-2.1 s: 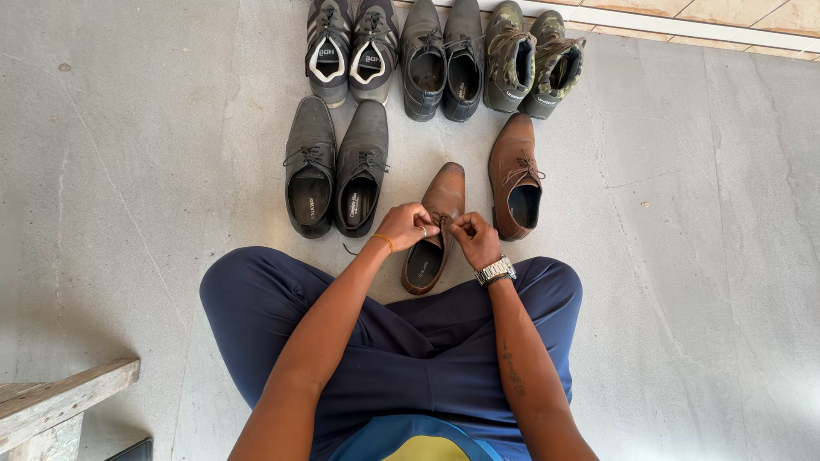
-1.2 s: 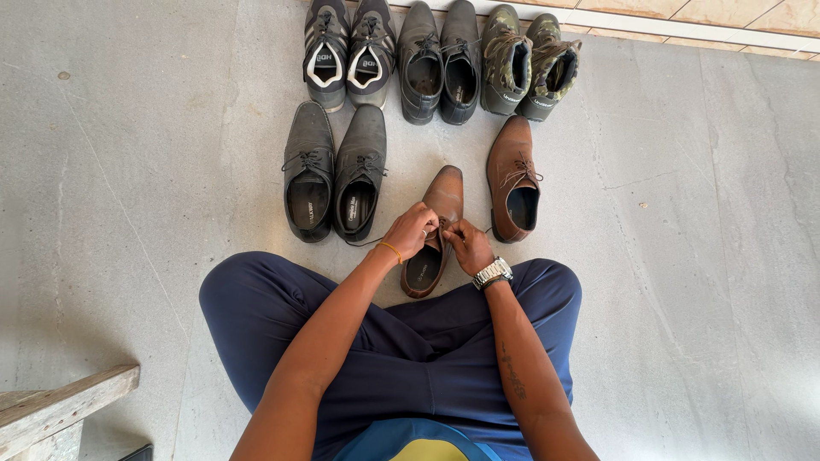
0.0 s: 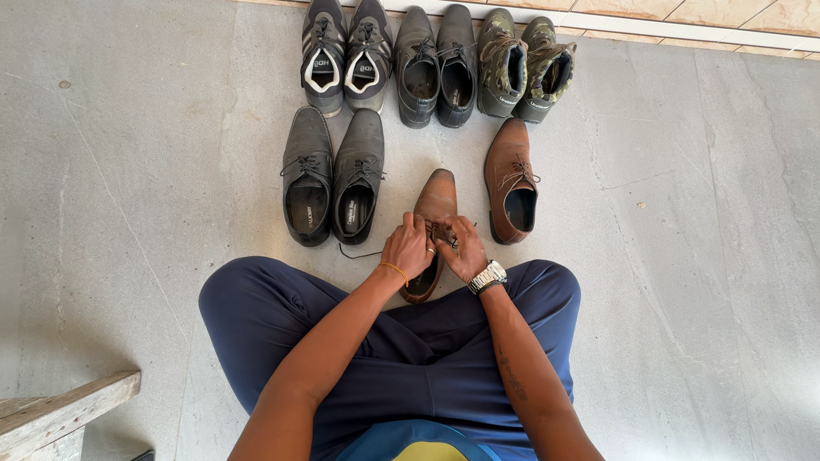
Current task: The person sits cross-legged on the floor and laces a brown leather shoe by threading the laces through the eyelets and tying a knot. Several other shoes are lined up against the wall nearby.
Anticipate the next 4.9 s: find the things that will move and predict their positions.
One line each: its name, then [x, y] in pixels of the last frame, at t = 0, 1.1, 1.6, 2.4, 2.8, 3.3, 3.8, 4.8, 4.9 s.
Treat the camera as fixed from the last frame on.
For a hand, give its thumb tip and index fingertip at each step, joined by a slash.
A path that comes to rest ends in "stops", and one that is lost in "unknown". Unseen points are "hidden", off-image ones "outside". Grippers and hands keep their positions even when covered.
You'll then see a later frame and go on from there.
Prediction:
left hand: [430, 242]/[416, 220] [421, 252]/[416, 212] [415, 251]/[417, 211] [418, 252]/[422, 213] [422, 251]/[428, 217] [419, 247]/[426, 211] [417, 248]/[427, 216] [418, 232]/[420, 232] [422, 230]/[421, 231]
right hand: [439, 243]/[440, 222] [440, 250]/[445, 216] [443, 237]/[449, 214] [441, 252]/[445, 214] [445, 244]/[446, 215] [447, 245]/[443, 212] [450, 242]/[445, 213] [466, 226]/[465, 213] [462, 229]/[464, 223]

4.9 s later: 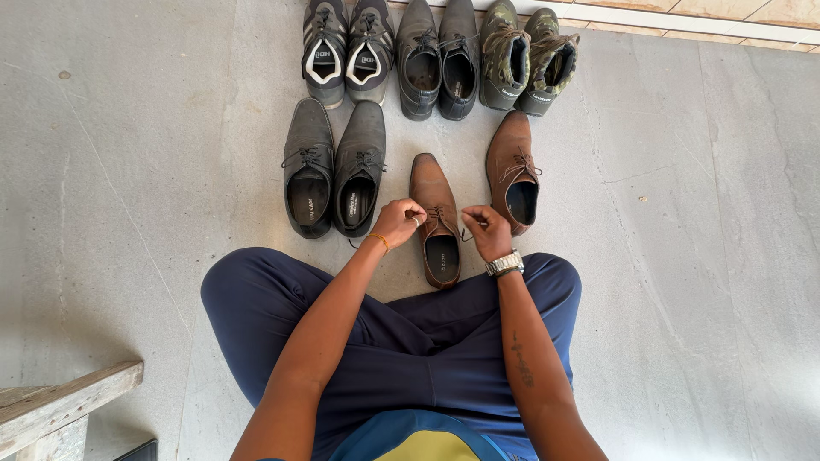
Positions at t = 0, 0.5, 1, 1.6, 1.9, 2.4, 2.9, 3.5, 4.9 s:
right hand: [465, 217]/[467, 211] [453, 220]/[457, 219] [450, 220]/[454, 216] [449, 221]/[452, 220] [447, 220]/[449, 215] [447, 217]/[450, 216] [445, 215]/[447, 212] [447, 211]/[450, 209] [445, 217]/[448, 211]

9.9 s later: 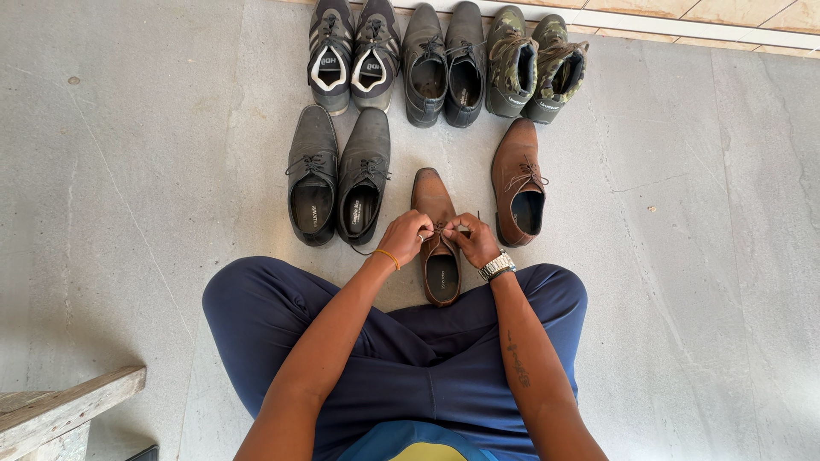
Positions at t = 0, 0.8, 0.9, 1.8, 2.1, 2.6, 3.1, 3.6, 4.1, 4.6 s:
right hand: [445, 232]/[448, 229] [446, 230]/[448, 227] [447, 227]/[450, 225] [448, 224]/[451, 221] [449, 223]/[452, 222] [447, 228]/[450, 225] [450, 222]/[451, 223] [449, 222]/[451, 222] [465, 227]/[468, 226] [450, 235]/[452, 228]

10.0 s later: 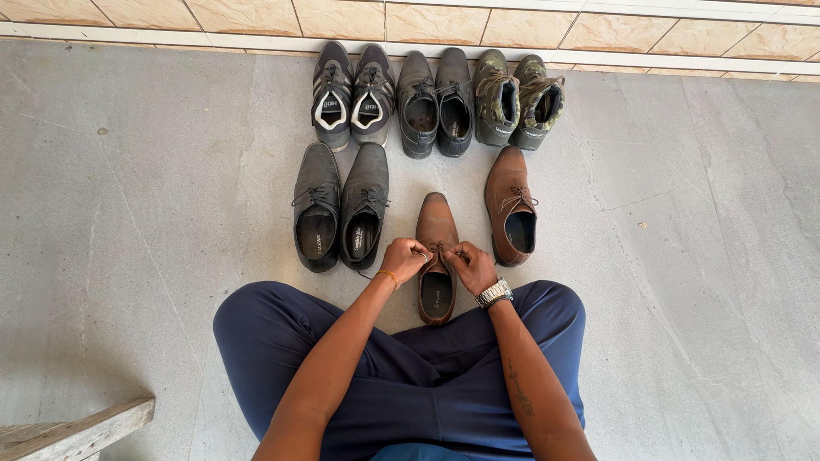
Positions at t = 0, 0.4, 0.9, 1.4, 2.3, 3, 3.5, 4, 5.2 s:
left hand: [431, 257]/[429, 258] [431, 258]/[428, 258] [428, 251]/[424, 255] [370, 246]/[371, 246] [433, 276]/[422, 270] [428, 274]/[425, 268] stops
right hand: [448, 255]/[453, 254] [448, 258]/[454, 259] [451, 252]/[458, 255] [515, 264]/[518, 265] [451, 252]/[448, 247] [447, 254]/[447, 248] [442, 257]/[442, 253] [442, 258]/[442, 253] [441, 277]/[433, 264]

